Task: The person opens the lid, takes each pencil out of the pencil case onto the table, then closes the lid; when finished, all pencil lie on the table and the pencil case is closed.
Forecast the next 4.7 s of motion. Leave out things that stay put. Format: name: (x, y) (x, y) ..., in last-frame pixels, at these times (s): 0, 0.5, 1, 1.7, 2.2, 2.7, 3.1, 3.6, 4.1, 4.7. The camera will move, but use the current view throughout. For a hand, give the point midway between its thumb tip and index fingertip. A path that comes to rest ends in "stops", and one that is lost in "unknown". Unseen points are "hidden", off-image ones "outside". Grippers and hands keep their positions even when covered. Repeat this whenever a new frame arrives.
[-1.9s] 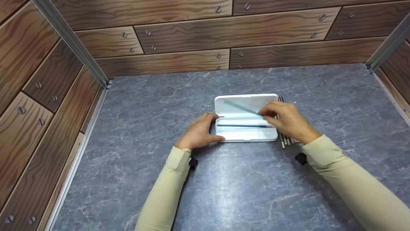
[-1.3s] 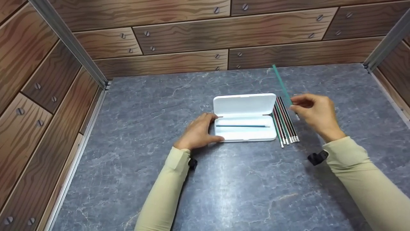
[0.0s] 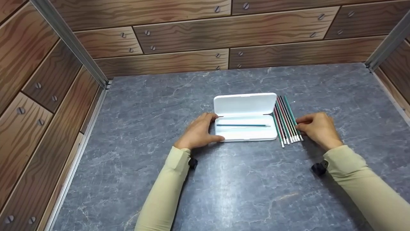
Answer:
teal pencil: (243, 126) (243, 126) (243, 126) (243, 125) (246, 119) (275, 105) (292, 101) (300, 109) (297, 117) (294, 115)
right hand: (299, 127) (299, 125) (271, 111) (255, 125) (260, 123) (287, 111) (304, 111) (307, 115) (303, 122) (288, 118)

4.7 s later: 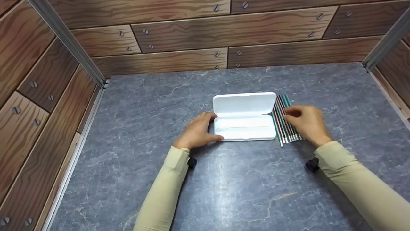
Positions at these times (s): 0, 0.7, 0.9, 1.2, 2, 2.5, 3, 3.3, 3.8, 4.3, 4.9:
dark pencil: hidden hidden hidden hidden (243, 126) (247, 120) (273, 100) (289, 98) (300, 113) (298, 117) (298, 118)
right hand: (287, 117) (259, 129) (259, 129) (259, 130) (259, 130) (258, 126) (279, 109) (294, 108) (305, 121) (302, 125) (284, 99)

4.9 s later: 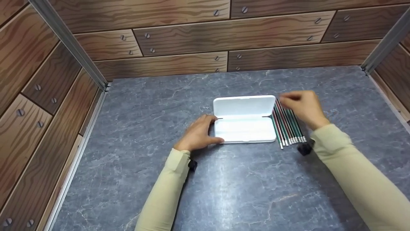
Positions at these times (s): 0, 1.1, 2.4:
white plastic pencil case: (245, 119) (244, 128) (247, 130)
right hand: (283, 102) (277, 118) (268, 126)

